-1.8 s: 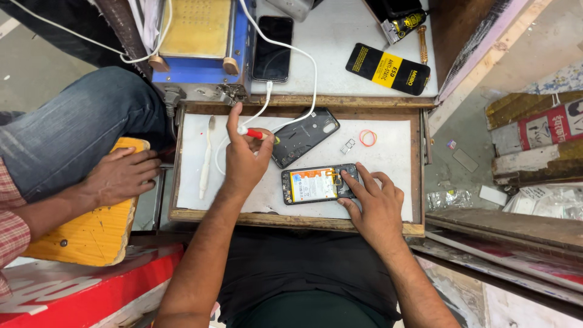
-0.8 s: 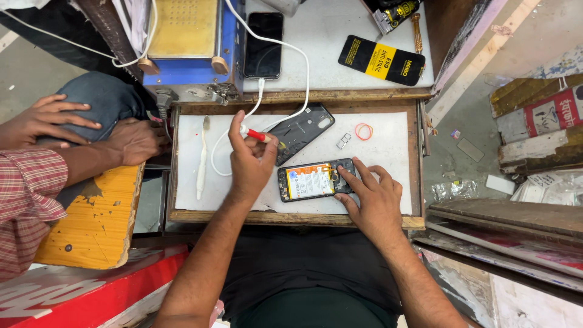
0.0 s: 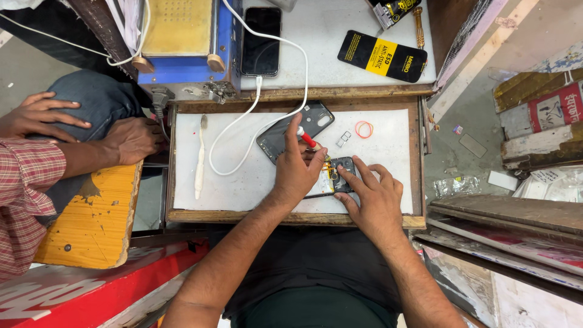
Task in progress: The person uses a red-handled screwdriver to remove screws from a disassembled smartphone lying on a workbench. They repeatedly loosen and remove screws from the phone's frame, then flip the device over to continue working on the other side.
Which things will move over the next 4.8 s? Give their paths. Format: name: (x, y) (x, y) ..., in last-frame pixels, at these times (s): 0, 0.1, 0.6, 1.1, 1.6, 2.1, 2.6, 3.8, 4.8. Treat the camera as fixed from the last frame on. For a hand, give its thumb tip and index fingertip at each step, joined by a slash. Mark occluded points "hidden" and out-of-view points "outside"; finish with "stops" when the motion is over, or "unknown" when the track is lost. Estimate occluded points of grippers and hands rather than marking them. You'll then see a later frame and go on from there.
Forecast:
red-handled screwdriver: (312, 143) (312, 144) (315, 146) (319, 148) (321, 150) hidden hidden hidden (306, 136)
left hand: (324, 152)/(299, 117) (323, 152)/(298, 117) (344, 165)/(354, 147) (329, 153)/(319, 126) (333, 153)/(324, 131) (338, 164)/(343, 144) (343, 164)/(355, 146) (343, 159)/(363, 143) (316, 137)/(308, 111)

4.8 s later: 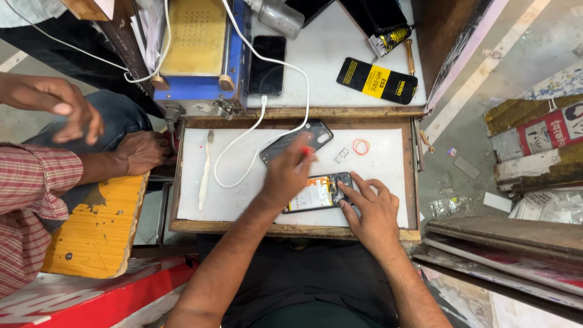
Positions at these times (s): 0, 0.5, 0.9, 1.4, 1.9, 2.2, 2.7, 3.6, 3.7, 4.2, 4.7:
red-handled screwdriver: (306, 152) (273, 135) (284, 152) (306, 165) (312, 174) (316, 179) (321, 195) hidden hidden hidden hidden
left hand: (316, 153)/(308, 129) (283, 134)/(266, 112) (295, 152)/(273, 129) (317, 169)/(298, 140) (321, 180)/(306, 155) (323, 184)/(312, 165) (326, 203)/(321, 181) (347, 207)/(362, 193) (348, 201)/(362, 189) (345, 208)/(361, 196) (347, 212)/(371, 202)
right hand: (341, 206)/(341, 185) (341, 209)/(341, 189) (347, 201)/(346, 185) (333, 184)/(335, 176) (333, 187)/(336, 183) (333, 189)/(336, 184) (377, 177)/(355, 168) (381, 173)/(356, 170) stops

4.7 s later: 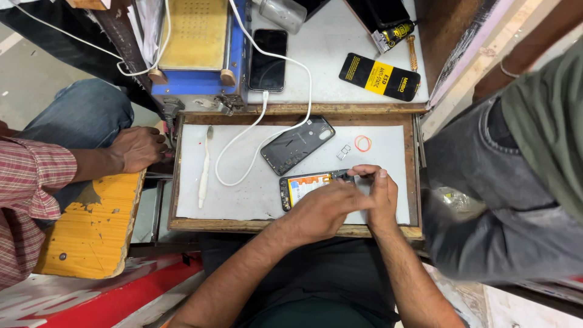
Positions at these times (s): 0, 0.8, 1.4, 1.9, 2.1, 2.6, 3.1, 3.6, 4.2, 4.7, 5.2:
red-handled screwdriver: hidden hidden hidden (271, 145) (269, 148) (323, 171) (327, 172) (335, 178) hidden hidden hidden
left hand: (348, 209)/(372, 199) (349, 209)/(365, 194) (329, 188)/(336, 171) (278, 149)/(262, 126) (278, 152)/(258, 128) (337, 179)/(321, 150) (342, 182)/(327, 153) (348, 186)/(342, 161) (352, 187)/(369, 170) (352, 185)/(366, 167) (355, 188)/(371, 173)
right hand: (384, 170)/(357, 169) (385, 167)/(360, 167) (367, 185)/(360, 180) (363, 189)/(358, 183) (360, 190)/(356, 184) (356, 193)/(352, 182) (359, 188)/(354, 181) (360, 189)/(355, 181) (362, 189)/(358, 181) (351, 196)/(354, 181) (352, 198)/(357, 184)

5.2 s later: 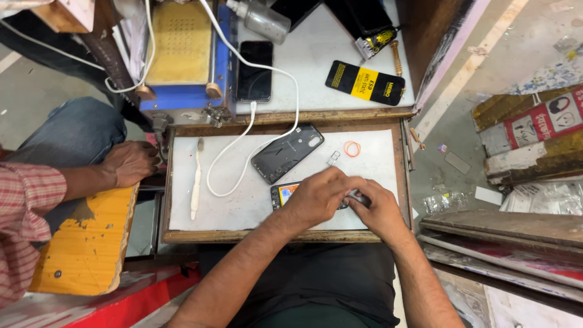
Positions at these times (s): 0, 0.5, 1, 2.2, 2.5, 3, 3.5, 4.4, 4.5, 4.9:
red-handled screwdriver: hidden hidden (270, 136) (328, 184) (334, 187) (337, 186) (326, 166) stops
left hand: (348, 192)/(363, 177) (347, 197)/(366, 184) (275, 139)/(262, 119) (337, 191)/(319, 165) (345, 194)/(330, 171) (347, 192)/(337, 171) (337, 172)/(327, 149) (338, 173)/(329, 149) (338, 172)/(329, 149) (346, 179)/(356, 158)
right hand: (347, 202)/(351, 189) (348, 201)/(350, 189) (348, 196)/(348, 180) (347, 202)/(351, 197) (347, 202)/(355, 199) (345, 203)/(350, 185) (355, 191)/(356, 167) stops

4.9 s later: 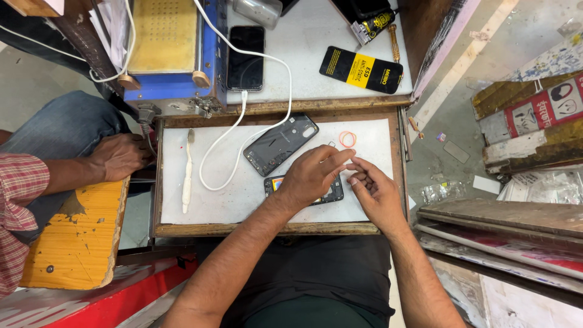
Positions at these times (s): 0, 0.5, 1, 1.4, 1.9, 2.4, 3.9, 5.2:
red-handled screwdriver: (324, 156) (324, 156) (333, 165) (332, 167) (346, 180) (327, 163) (326, 158) hidden
left hand: (342, 170)/(352, 149) (329, 163)/(318, 134) (342, 169)/(330, 144) (342, 170)/(332, 145) (353, 181)/(351, 160) (337, 168)/(323, 143) (335, 158)/(327, 134) (338, 168)/(349, 147)
right hand: (352, 182)/(352, 158) (346, 184)/(346, 171) (353, 184)/(354, 177) (348, 186)/(350, 174) (351, 186)/(355, 180) (352, 184)/(353, 180) (348, 184)/(348, 170) (341, 188)/(341, 171)

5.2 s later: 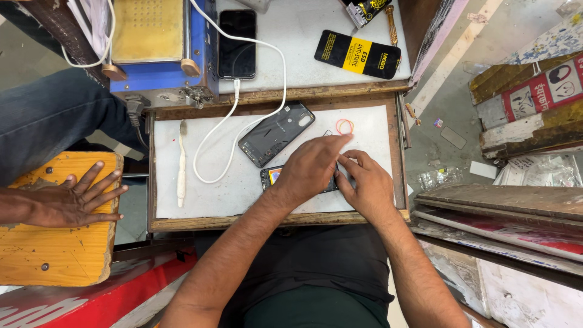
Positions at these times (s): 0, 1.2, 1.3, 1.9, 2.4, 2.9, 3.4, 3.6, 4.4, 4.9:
red-handled screwdriver: hidden hidden hidden hidden hidden hidden (280, 124) (251, 124) (253, 127) (252, 134)
left hand: (336, 157)/(347, 135) (348, 148)/(366, 130) (345, 146)/(353, 125) (339, 144)/(360, 131) (349, 150)/(364, 130) (349, 151)/(362, 129) (289, 120)/(275, 92) (264, 119)/(237, 90) (267, 124)/(239, 96) (264, 133)/(235, 105)
right hand: (339, 177)/(338, 160) (338, 174)/(340, 159) (339, 175)/(339, 158) (337, 175)/(341, 158) (339, 176)/(342, 159) (338, 176)/(341, 163) (335, 176)/(338, 156) (339, 173)/(339, 151) (352, 169)/(343, 158) (350, 169)/(342, 159)

